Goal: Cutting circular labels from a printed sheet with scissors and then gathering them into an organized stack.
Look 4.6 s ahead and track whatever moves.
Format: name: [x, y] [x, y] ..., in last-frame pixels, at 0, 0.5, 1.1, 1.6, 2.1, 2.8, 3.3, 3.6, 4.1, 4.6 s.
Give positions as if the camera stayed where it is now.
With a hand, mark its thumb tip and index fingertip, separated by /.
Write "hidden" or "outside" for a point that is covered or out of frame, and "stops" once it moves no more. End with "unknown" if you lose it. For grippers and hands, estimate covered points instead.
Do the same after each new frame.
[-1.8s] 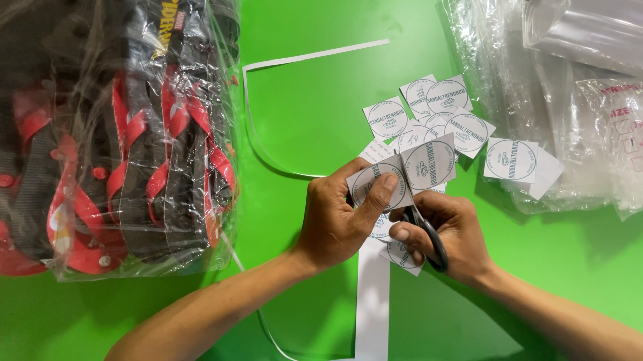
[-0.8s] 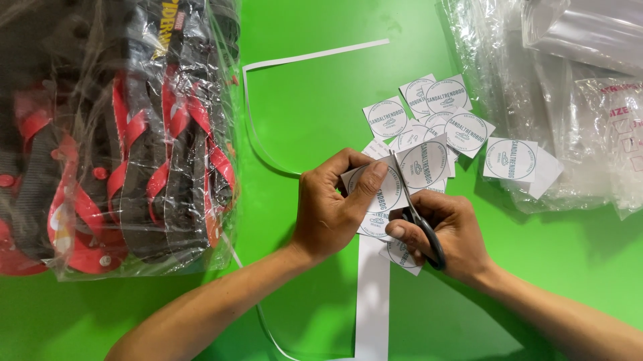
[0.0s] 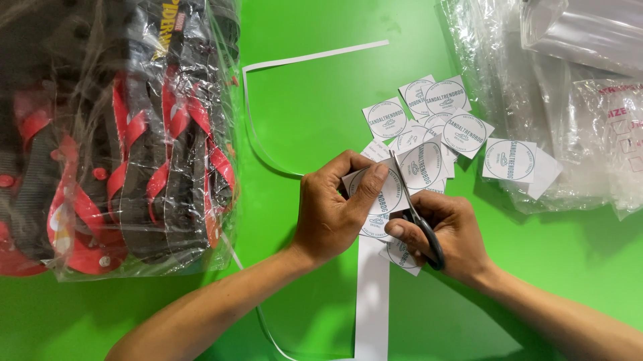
black-handled scissors: [413, 214] [410, 210] [462, 231] [491, 260] [481, 267] stops
stack of printed labels: [375, 188] [373, 185] [349, 154] [361, 149] [342, 137] [334, 133] [349, 145] [361, 149] [361, 144] [352, 145]
square printed label: [421, 165] [421, 165] [421, 165] [421, 165] [421, 165] [371, 168] [392, 150] [350, 166] [336, 159] hidden
left hand: [383, 170]/[379, 185] [380, 167]/[377, 186] [350, 145]/[352, 145] [352, 144]/[342, 147] [334, 128]/[325, 135] [322, 122]/[316, 129] [341, 136]/[336, 143] [343, 141]/[352, 159] [352, 145]/[354, 153] [341, 144]/[345, 160]
right hand: [390, 227]/[396, 224] [389, 224]/[393, 222] [445, 259]/[441, 213] [516, 297]/[484, 242] [411, 184]/[393, 152] [384, 175]/[369, 148] [399, 150]/[386, 143] [374, 166]/[361, 165] [381, 167]/[391, 110] [411, 127]/[391, 126]

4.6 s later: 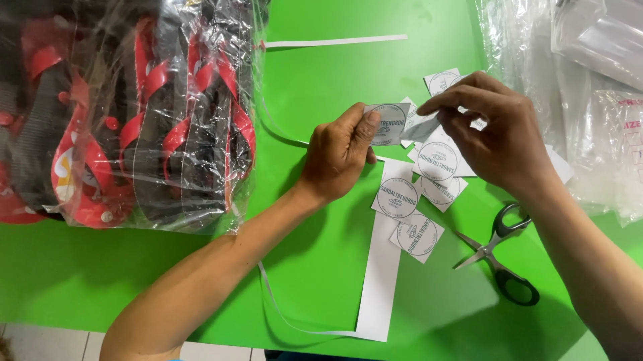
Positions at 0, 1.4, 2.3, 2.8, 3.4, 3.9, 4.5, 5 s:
square printed label: [397, 198] [399, 198] [449, 226] hidden hidden hidden hidden hidden
square printed label: [417, 235] [417, 235] [417, 235] [411, 245] [410, 242] [403, 235] [407, 243] [410, 244]
right hand: [444, 113]/[424, 109] [402, 220]/[401, 183] [440, 244]/[431, 234] [427, 239]/[399, 227] [429, 246]/[405, 227] [430, 255]/[410, 236] [434, 254]/[417, 244] [437, 251]/[389, 235]

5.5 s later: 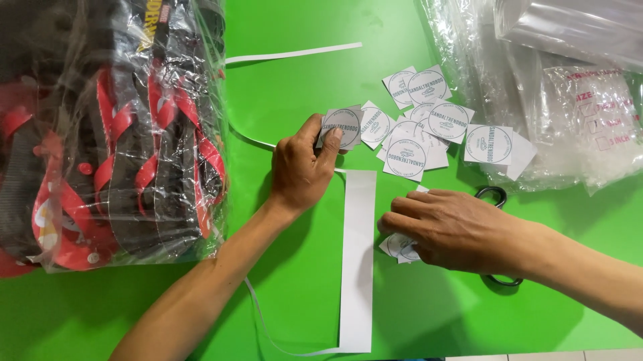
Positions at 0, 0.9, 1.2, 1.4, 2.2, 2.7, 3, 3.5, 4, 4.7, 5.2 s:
stack of printed labels: [341, 128] [366, 146] [379, 157] [379, 155] [374, 152] [354, 127] [358, 132] [356, 127] [344, 126] [350, 130] [363, 141]
square printed label: [399, 246] [417, 203] [389, 155] [385, 154] hidden hidden hidden hidden hidden hidden hidden
left hand: [338, 130]/[332, 139] [361, 148]/[356, 152] [372, 160]/[366, 170] [381, 163]/[379, 163] [382, 168]/[380, 161] [348, 134]/[350, 136] [349, 136]/[355, 133] [357, 142]/[360, 129] [341, 132]/[344, 128] [348, 136]/[347, 136] [369, 154]/[370, 144]
right hand: [417, 241]/[388, 231] [422, 208]/[410, 202] [407, 166]/[399, 160] [396, 156]/[392, 128] [397, 149]/[398, 133] [406, 178]/[400, 114] [413, 168]/[408, 145] [383, 128]/[395, 130] [416, 170]/[393, 127] [430, 138]/[421, 118] [383, 139]/[379, 122]

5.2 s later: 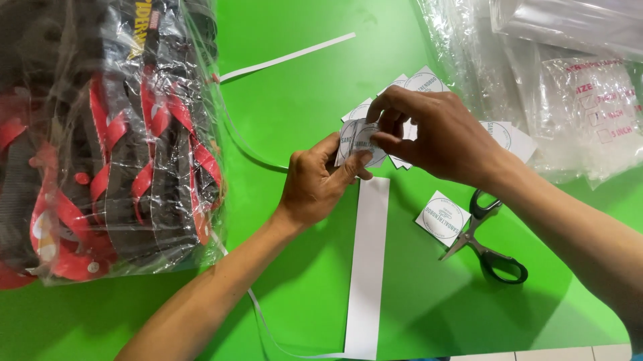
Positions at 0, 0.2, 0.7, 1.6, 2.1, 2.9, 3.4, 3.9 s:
stack of printed labels: [360, 142] [352, 139] [351, 138] [357, 134] [355, 129] [388, 149] [391, 150] [393, 154]
left hand: [365, 156]/[366, 145] [355, 148]/[354, 139] [355, 145]/[353, 137] [357, 147]/[359, 144] [348, 130]/[344, 133] [384, 160]/[376, 137] [389, 160]/[375, 115] [378, 168]/[379, 117]
right hand: [380, 140]/[375, 122] [397, 148]/[401, 115] [417, 156]/[408, 132] [394, 119]/[395, 86] [439, 135]/[415, 81] [422, 139]/[392, 96] [404, 178]/[387, 87] [404, 177]/[393, 131]

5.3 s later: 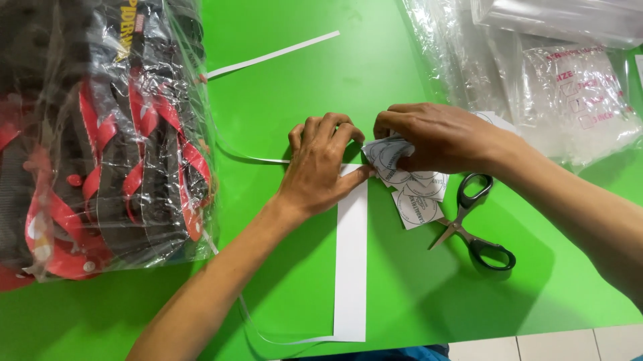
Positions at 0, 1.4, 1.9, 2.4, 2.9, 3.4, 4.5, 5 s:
stack of printed labels: [389, 160] [403, 197] [425, 153] [481, 128] [485, 110] [378, 131] [362, 126] [367, 127]
square printed label: [471, 132] [471, 132] [490, 143] [507, 153] [493, 140] hidden hidden hidden
right hand: [407, 166]/[384, 141] [416, 199]/[398, 171] [430, 160]/[414, 124] [487, 138]/[473, 90] [491, 120]/[479, 96] [387, 144]/[364, 101] [386, 124]/[384, 113] [387, 157]/[373, 107]

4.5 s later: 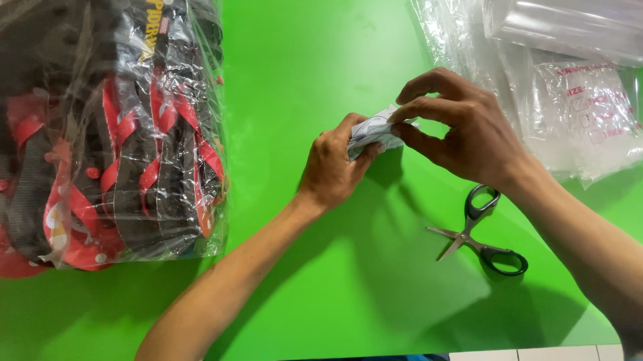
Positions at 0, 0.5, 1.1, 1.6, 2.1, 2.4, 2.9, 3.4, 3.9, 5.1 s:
left hand: [386, 143]/[370, 130] [381, 144]/[371, 128] [375, 145]/[373, 128] [383, 143]/[370, 136] [371, 143]/[368, 126] [370, 144]/[361, 123] [371, 147]/[360, 111] [372, 146]/[364, 113] [371, 140]/[359, 105] [363, 139]/[364, 108]
right hand: [398, 132]/[396, 121] [397, 163]/[386, 114] [405, 126]/[393, 112] [388, 137]/[390, 136] [386, 154]/[385, 94] [387, 152]/[382, 99] [386, 153]/[384, 108] [384, 159]/[380, 112] [384, 158]/[363, 123] [382, 144]/[375, 107]

